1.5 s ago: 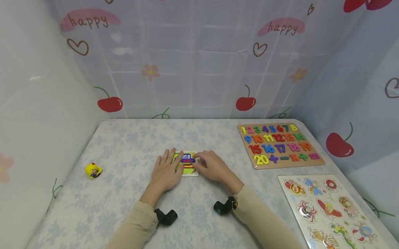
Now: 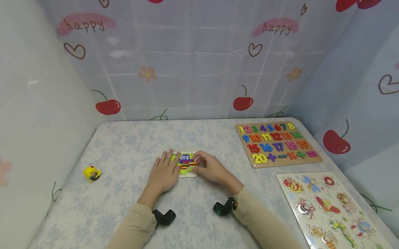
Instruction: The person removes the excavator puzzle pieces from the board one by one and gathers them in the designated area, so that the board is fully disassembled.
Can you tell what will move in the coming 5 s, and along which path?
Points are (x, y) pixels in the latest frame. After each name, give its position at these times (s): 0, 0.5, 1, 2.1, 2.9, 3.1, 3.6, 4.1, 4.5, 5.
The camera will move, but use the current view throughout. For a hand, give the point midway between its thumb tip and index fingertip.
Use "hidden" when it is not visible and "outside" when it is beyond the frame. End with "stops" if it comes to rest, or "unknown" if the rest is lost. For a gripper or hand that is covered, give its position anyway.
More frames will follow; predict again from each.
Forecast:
green corner puzzle piece with red track: (192, 166) (216, 154) (228, 151) stops
right hand: (194, 164) (218, 153) (230, 150) (227, 150) (199, 158) (193, 162) (187, 168) stops

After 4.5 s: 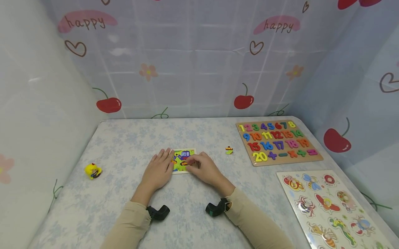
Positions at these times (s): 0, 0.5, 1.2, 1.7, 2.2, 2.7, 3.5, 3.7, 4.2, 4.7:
green edge puzzle piece with track strip: (183, 167) (184, 165) (190, 162) (209, 148) (213, 147) stops
right hand: (188, 166) (188, 164) (194, 158) (213, 146) (218, 146) (217, 147) (217, 148) (216, 148) (210, 146) (203, 151)

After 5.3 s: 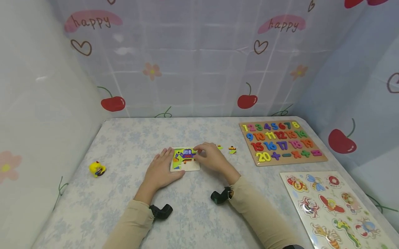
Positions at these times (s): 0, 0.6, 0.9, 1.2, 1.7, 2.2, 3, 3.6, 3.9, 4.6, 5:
green corner puzzle piece with orange tip: (176, 166) (176, 166) (176, 166) (176, 165) (177, 164) (178, 162) (205, 146) stops
right hand: (195, 154) (182, 162) (180, 164) (180, 163) (179, 163) (180, 161) (207, 145) (206, 146) (206, 144) (203, 146) (203, 147)

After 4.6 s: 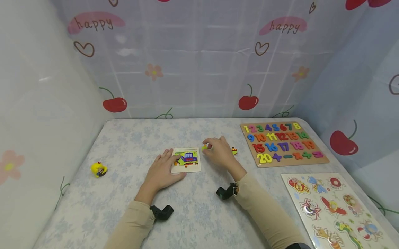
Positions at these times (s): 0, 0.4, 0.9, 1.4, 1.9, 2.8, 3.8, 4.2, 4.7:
green puzzle piece with blue cab corner: (194, 154) (194, 155) (194, 156) (194, 156) (194, 156) (195, 156) (194, 155) (195, 154) (212, 140)
left hand: (185, 163) (184, 161) (181, 158) (182, 158) (185, 155) (187, 156) unknown
right hand: (204, 147) (204, 148) (202, 149) (202, 150) (199, 152) (196, 156) (195, 156) (197, 154) (214, 139)

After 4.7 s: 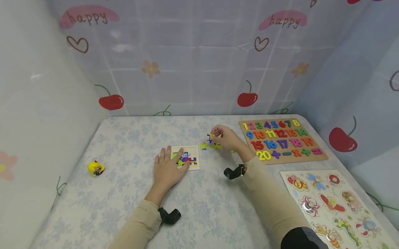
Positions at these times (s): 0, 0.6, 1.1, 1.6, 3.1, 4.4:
green puzzle piece with blue cab corner: (211, 138) (227, 127) stops
right hand: (213, 136) (230, 126) (232, 127) (231, 129) (202, 148) (195, 162)

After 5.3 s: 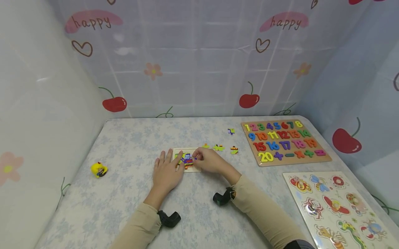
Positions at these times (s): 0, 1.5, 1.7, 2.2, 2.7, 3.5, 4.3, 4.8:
purple and red puzzle piece: (193, 160) (193, 160) (193, 160) (194, 159) (214, 146) (232, 138) (233, 140) hidden
right hand: (195, 160) (194, 160) (194, 160) (194, 160) (216, 145) (234, 138) (235, 140) (221, 139)

